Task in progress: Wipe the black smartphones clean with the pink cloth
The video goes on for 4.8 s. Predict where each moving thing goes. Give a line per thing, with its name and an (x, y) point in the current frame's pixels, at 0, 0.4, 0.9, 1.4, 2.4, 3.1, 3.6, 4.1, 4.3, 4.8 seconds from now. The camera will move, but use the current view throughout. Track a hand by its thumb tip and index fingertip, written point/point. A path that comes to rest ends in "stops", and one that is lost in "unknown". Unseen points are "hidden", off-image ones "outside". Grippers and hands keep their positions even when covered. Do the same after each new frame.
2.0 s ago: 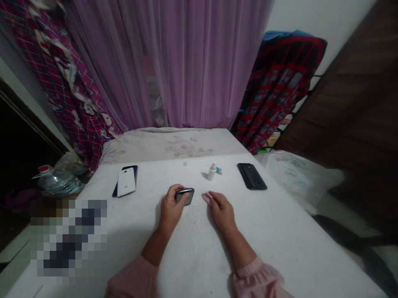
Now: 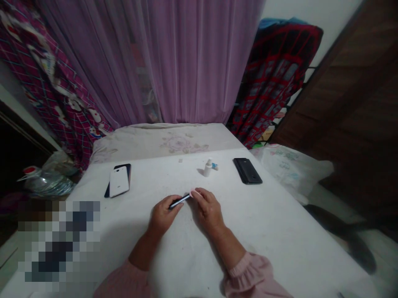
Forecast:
black smartphone: (181, 200) (179, 202) (183, 201) (191, 203) (189, 208) (184, 200) stops
small pink cloth: (192, 194) (193, 191) (176, 203) (205, 192) (188, 200) (202, 191) (194, 190) (193, 194) (193, 193) (193, 188)
left hand: (181, 203)/(182, 198) (173, 209)/(176, 203) (174, 209)/(179, 202) (183, 217)/(186, 209) (187, 217)/(190, 212) (174, 203)/(175, 197) (181, 213)/(176, 197) (180, 209)/(179, 193) stops
right hand: (201, 201)/(191, 191) (199, 199)/(189, 190) (181, 209)/(173, 200) (210, 196)/(204, 189) (196, 201)/(186, 198) (208, 194)/(201, 190) (197, 197)/(192, 191) (180, 214)/(182, 196) (187, 209)/(190, 192) (187, 201)/(190, 188)

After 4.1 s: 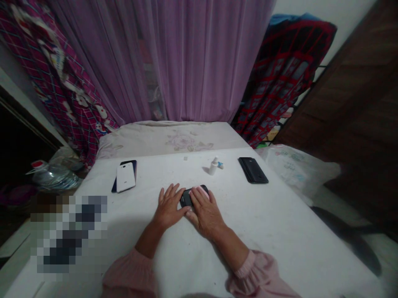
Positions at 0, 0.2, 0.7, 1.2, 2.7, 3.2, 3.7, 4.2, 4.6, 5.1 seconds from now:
small pink cloth: (198, 191) (198, 191) (198, 185) (198, 196) (194, 188) (203, 185) (205, 191) (206, 191) (195, 191) (200, 201)
right hand: (186, 211)/(188, 193) (193, 206)/(196, 189) (192, 198)/(195, 185) (190, 218)/(188, 199) (188, 200)/(190, 188) (199, 196)/(200, 184) (201, 204)/(201, 189) (203, 204)/(203, 190) (189, 204)/(188, 191) (199, 217)/(193, 205)

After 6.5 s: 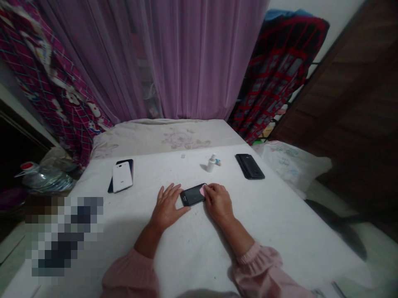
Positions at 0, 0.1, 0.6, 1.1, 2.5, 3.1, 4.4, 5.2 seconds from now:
small pink cloth: (203, 190) (200, 189) (191, 197) (187, 194) (205, 195) (207, 194) (188, 195) (183, 193)
right hand: (207, 191)/(203, 186) (203, 191)/(200, 186) (189, 205)/(186, 192) (185, 201)/(183, 189) (208, 203)/(205, 190) (214, 195)/(212, 191) (191, 205)/(186, 193) (186, 202)/(181, 193)

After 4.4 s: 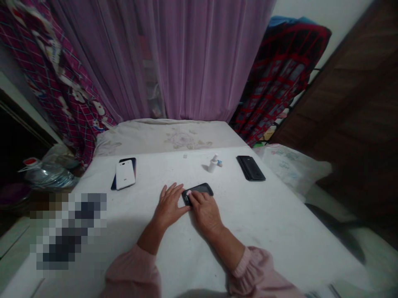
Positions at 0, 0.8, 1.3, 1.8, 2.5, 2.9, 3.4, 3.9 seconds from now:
small pink cloth: (190, 195) (185, 192) (206, 195) (211, 185) (201, 203) (200, 191) (198, 194) (206, 188)
right hand: (192, 204)/(188, 193) (188, 201)/(183, 192) (212, 205)/(204, 194) (216, 190)/(208, 184) (204, 208)/(197, 200) (203, 194)/(197, 191) (203, 199)/(194, 194) (210, 190)/(205, 185)

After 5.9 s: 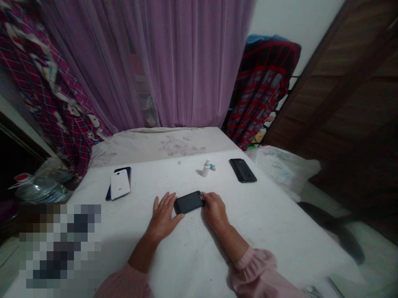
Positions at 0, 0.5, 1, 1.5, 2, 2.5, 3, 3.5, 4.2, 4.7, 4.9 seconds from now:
black smartphone: (189, 203) (192, 203) (191, 204) (191, 203) (189, 203) (191, 206) (192, 207) (190, 210) (191, 211) stops
left hand: (180, 213)/(178, 199) (183, 215)/(181, 197) (182, 215)/(179, 200) (182, 215)/(179, 199) (184, 217)/(179, 199) (183, 216)/(179, 200) (177, 218)/(179, 198) (177, 213)/(179, 204) (178, 216)/(180, 211) stops
right hand: (206, 200)/(199, 195) (213, 197)/(209, 193) (210, 194)/(205, 188) (204, 196)/(200, 190) (200, 197)/(198, 191) (205, 197)/(201, 192) (208, 196)/(204, 190) (205, 201)/(197, 194) (203, 211)/(196, 200) (212, 203)/(207, 197) (214, 203)/(210, 196)

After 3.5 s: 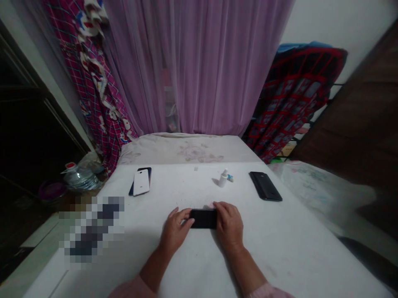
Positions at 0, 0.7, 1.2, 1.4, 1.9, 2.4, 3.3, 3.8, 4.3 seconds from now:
black smartphone: (204, 219) (205, 220) (208, 220) (207, 222) (208, 221) (204, 214) (195, 206) (197, 212) (200, 214)
small pink cloth: (215, 204) (213, 211) (223, 209) (225, 212) (219, 213) (219, 204) (205, 200) (208, 203) (218, 207)
left hand: (190, 219)/(193, 210) (191, 222)/(193, 217) (190, 222)/(194, 213) (191, 222)/(195, 216) (194, 220)/(197, 215) (193, 219)/(194, 214) (183, 207)/(183, 203) (184, 219)/(187, 207) (188, 218)/(188, 204)
right hand: (220, 212)/(213, 204) (218, 223)/(210, 210) (228, 216)/(223, 208) (230, 216)/(225, 208) (224, 221)/(218, 211) (219, 208)/(215, 200) (211, 215)/(204, 197) (213, 211)/(207, 200) (221, 214)/(218, 203)

